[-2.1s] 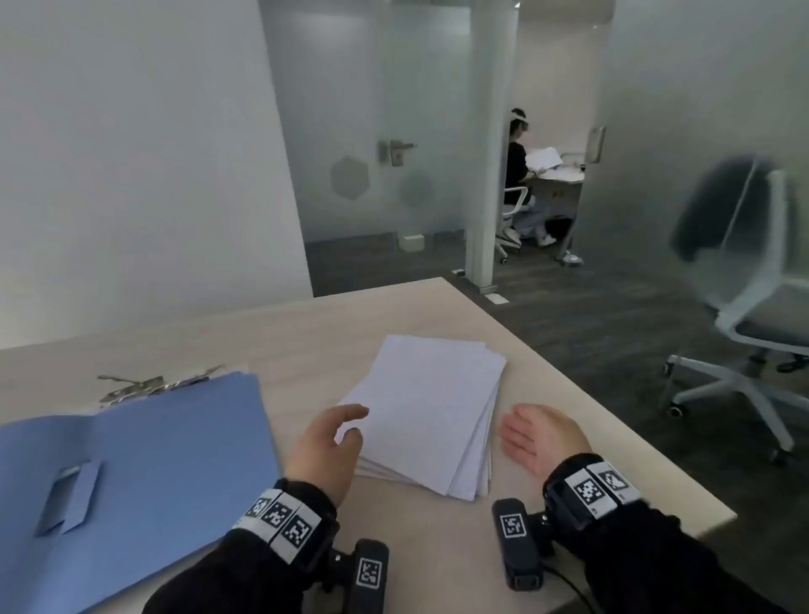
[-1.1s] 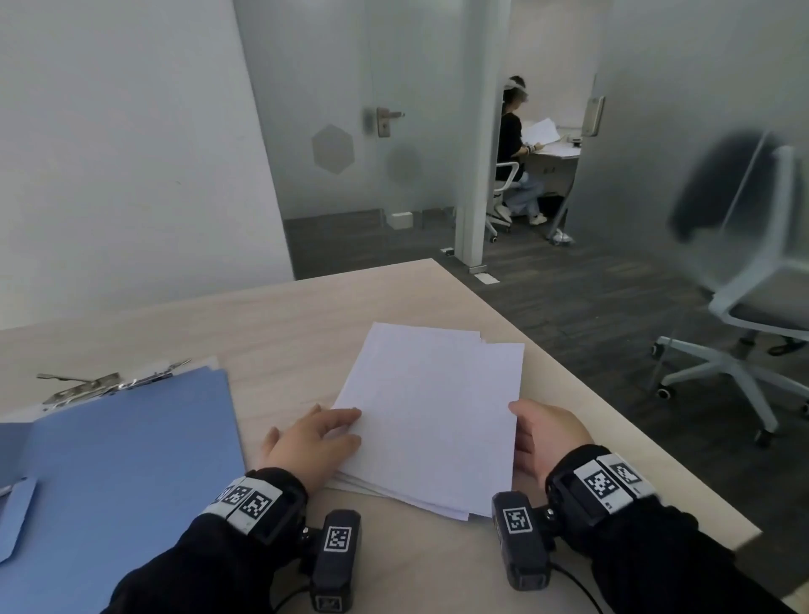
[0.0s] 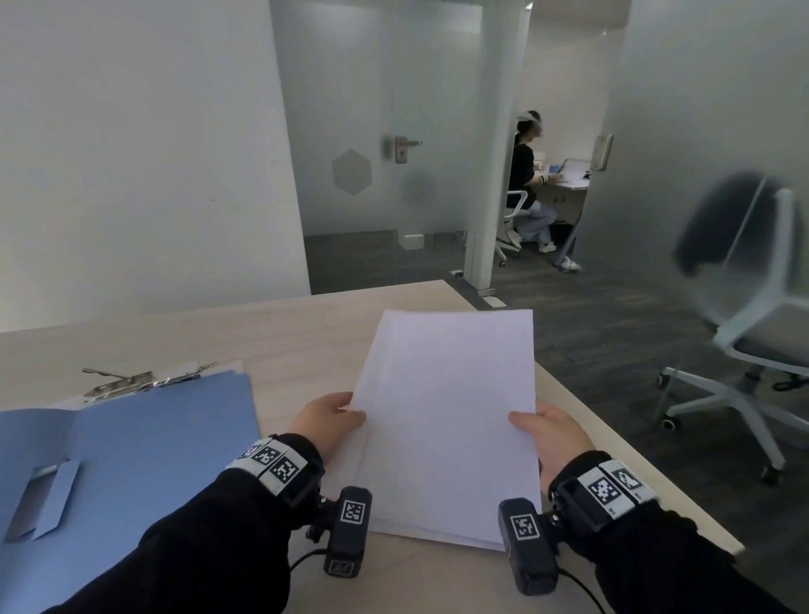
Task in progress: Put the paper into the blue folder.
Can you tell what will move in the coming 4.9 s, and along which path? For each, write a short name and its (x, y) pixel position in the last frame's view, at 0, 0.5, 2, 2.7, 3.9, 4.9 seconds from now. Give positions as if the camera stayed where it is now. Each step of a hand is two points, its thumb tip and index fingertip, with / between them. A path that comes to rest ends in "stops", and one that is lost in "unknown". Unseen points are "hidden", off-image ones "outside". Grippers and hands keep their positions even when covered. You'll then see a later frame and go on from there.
bunch of white paper sheets: (445, 423) (440, 431) (344, 390) (154, 465) (164, 481) hidden
blue folder: (101, 481) (101, 481) (101, 481) (42, 514) (108, 443) (172, 456)
left hand: (365, 413)/(362, 398) (380, 424)/(380, 411) (286, 456)/(294, 452) outside outside/(15, 493) (15, 551)/(7, 481)
right hand: (511, 419)/(502, 411) (498, 411)/(489, 405) (405, 414)/(393, 411) (214, 456)/(206, 458) (208, 470)/(214, 457) (250, 419)/(239, 434)

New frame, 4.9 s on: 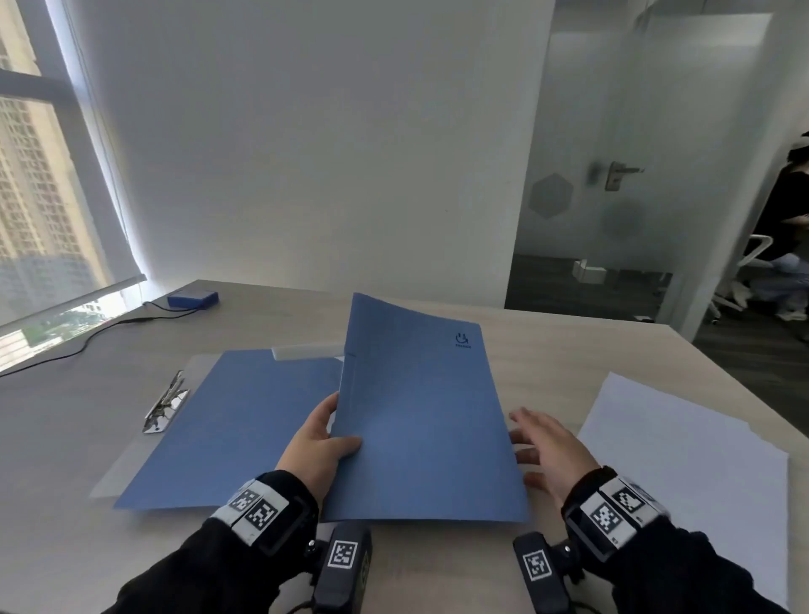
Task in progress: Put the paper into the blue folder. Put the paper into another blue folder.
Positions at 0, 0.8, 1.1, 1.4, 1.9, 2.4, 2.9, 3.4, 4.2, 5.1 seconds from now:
blue folder: (423, 418) (478, 421) (473, 424) (476, 427) (539, 372) (532, 361) stops
white plastic folder clip: hidden hidden (372, 427) (379, 419) (473, 359) (478, 347) stops
bunch of white paper sheets: hidden hidden hidden hidden hidden hidden (679, 481) (679, 481) (691, 491) (717, 500)
left hand: (360, 446)/(361, 395) (386, 381)/(364, 407) (396, 390)/(402, 401) (411, 413)/(412, 394) (419, 406)/(425, 399) (460, 419)/(472, 423) (585, 457)/(609, 452) (622, 483)/(607, 447) (619, 488)/(618, 459) (613, 477)/(602, 449)
right hand: (517, 410)/(500, 420) (572, 453)/(552, 431) (565, 456)/(545, 435) (561, 457)/(542, 435) (615, 418)/(604, 401) (613, 385)/(604, 390) outside/(794, 494) outside outside/(797, 536) outside

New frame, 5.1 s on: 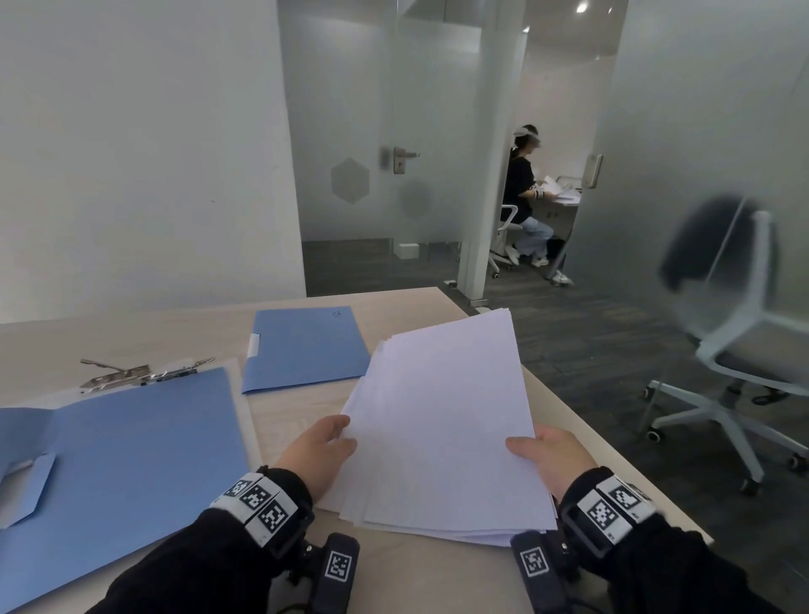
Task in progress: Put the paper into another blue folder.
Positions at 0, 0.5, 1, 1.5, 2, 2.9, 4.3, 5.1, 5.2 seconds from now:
bunch of white paper sheets: (442, 428) (448, 379) (450, 377) (449, 369) (297, 395) (136, 448) (214, 503) hidden hidden
blue folder: (95, 479) (95, 479) (95, 479) (95, 479) (95, 479) outside (128, 465) (166, 428) (177, 435)
white plastic folder clip: hidden hidden hidden hidden hidden hidden outside (28, 479) (44, 481)
left hand: (352, 441)/(350, 417) (363, 385)/(345, 355) (371, 391)/(391, 390) (373, 403)/(391, 398) (216, 436)/(231, 438) outside (18, 541)/(24, 493) outside outside
right hand: (510, 446)/(502, 447) (512, 404)/(501, 407) (495, 419)/(489, 408) (497, 419)/(488, 405) (366, 425)/(345, 413) (194, 453)/(176, 444) (208, 455)/(196, 460) (243, 435)/(222, 412) (258, 435)/(236, 413)

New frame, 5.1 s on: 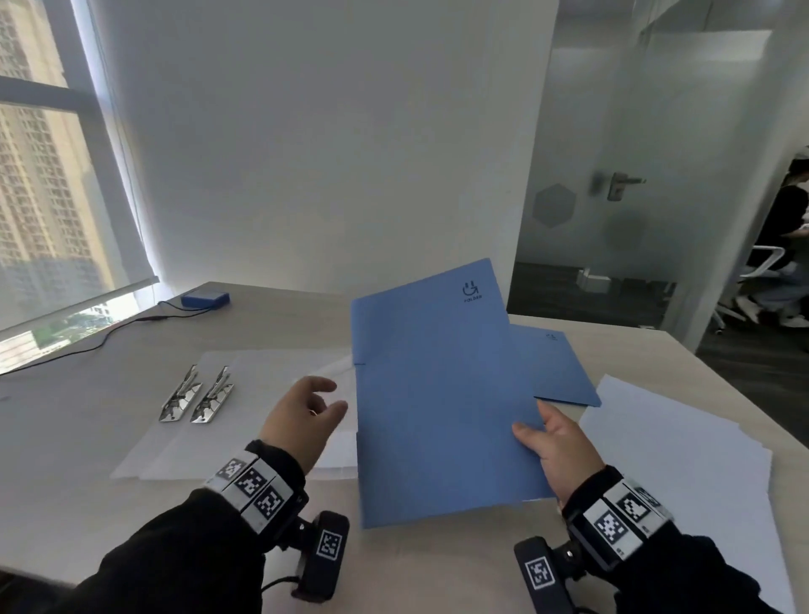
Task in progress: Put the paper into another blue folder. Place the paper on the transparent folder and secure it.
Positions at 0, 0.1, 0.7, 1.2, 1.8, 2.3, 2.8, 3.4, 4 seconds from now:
blue folder: (442, 399) (452, 408) (507, 415) (506, 400) (551, 356) (532, 361) stops
white plastic folder clip: (357, 406) (364, 410) (403, 437) (421, 402) (497, 354) (478, 346) stops
left hand: (343, 401)/(335, 387) (343, 377)/(331, 359) (422, 383)/(427, 401) (448, 388)/(451, 378) (452, 408)/(462, 406) (452, 405)/(467, 405) (585, 448)/(606, 442) (605, 472)/(603, 447) (604, 471)/(616, 459)
right hand: (514, 426)/(499, 400) (528, 431)/(512, 405) (587, 446)/(569, 422) (611, 456)/(600, 442) (622, 394)/(615, 376) (605, 390)/(603, 389) (794, 493)/(777, 486) (804, 534)/(782, 542) (776, 520)/(774, 539)

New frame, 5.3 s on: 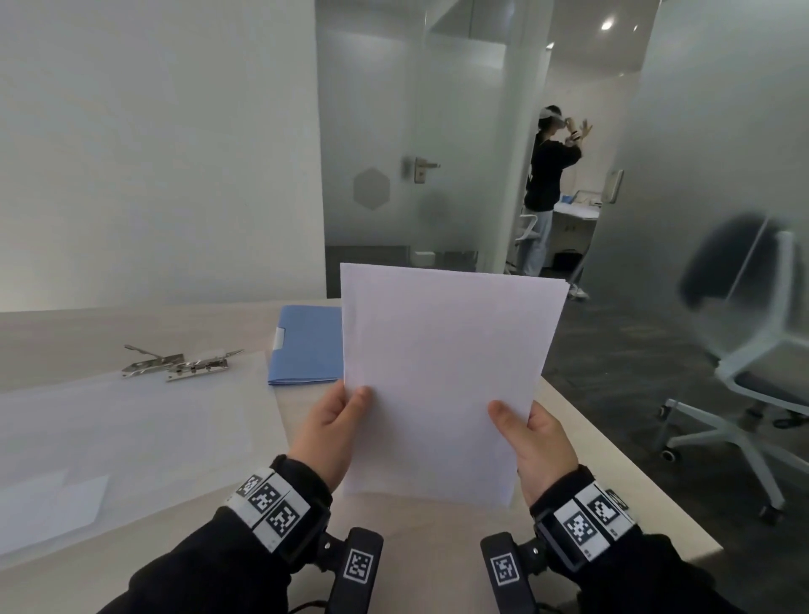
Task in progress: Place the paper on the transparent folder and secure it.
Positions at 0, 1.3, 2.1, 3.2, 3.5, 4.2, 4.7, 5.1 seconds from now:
bunch of white paper sheets: (442, 382) (184, 396) outside outside outside outside outside outside
transparent folder with metal clamps: (126, 453) (5, 491) (149, 450) (152, 451) (151, 449) (157, 446) (156, 442) (150, 446)
left hand: (364, 387)/(383, 384) (19, 506)/(47, 495) outside outside outside outside outside outside
right hand: (494, 404)/(482, 393) (239, 421)/(226, 421) (45, 500)/(35, 506) (46, 506)/(54, 503) (34, 505)/(42, 502) (82, 505)/(75, 492) (87, 503)/(84, 485) (88, 502)/(87, 482)

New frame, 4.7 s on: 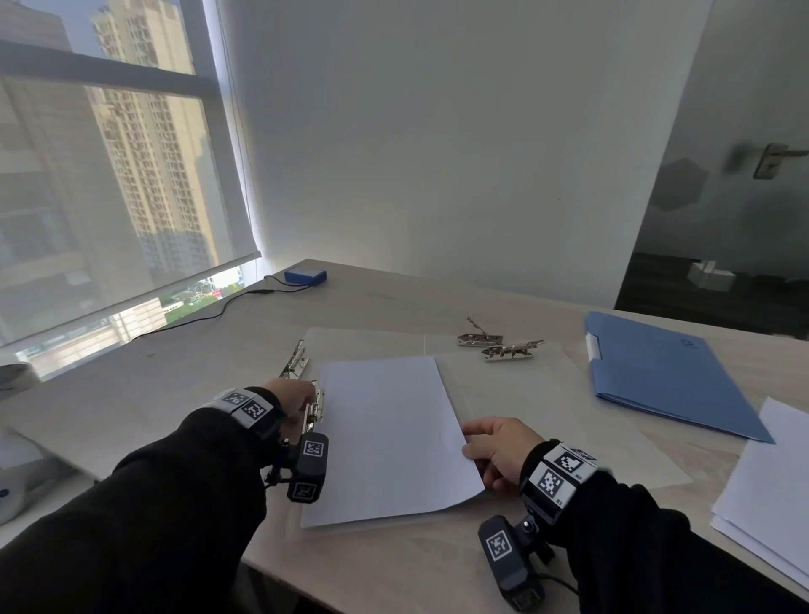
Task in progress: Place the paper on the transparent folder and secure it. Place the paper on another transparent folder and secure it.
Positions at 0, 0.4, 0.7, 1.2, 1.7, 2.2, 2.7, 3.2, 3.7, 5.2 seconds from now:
bunch of white paper sheets: (389, 434) (390, 434) (387, 435) (389, 435) (378, 426) (463, 376) stops
transparent folder with metal clamps: (483, 411) (482, 413) (478, 414) (480, 413) (470, 427) stops
left hand: (309, 399)/(309, 404) (299, 380)/(310, 400) (308, 418)/(307, 419) (320, 448)/(299, 421) (351, 409)/(355, 411) (656, 504)/(662, 514) (792, 522)/outside outside/(800, 503) outside outside/(800, 444)
right hand: (467, 451)/(458, 432) (467, 450)/(458, 430) (466, 451)/(457, 431) (464, 450)/(457, 429) (439, 451)/(436, 441) (793, 486)/(766, 469) outside outside outside outside

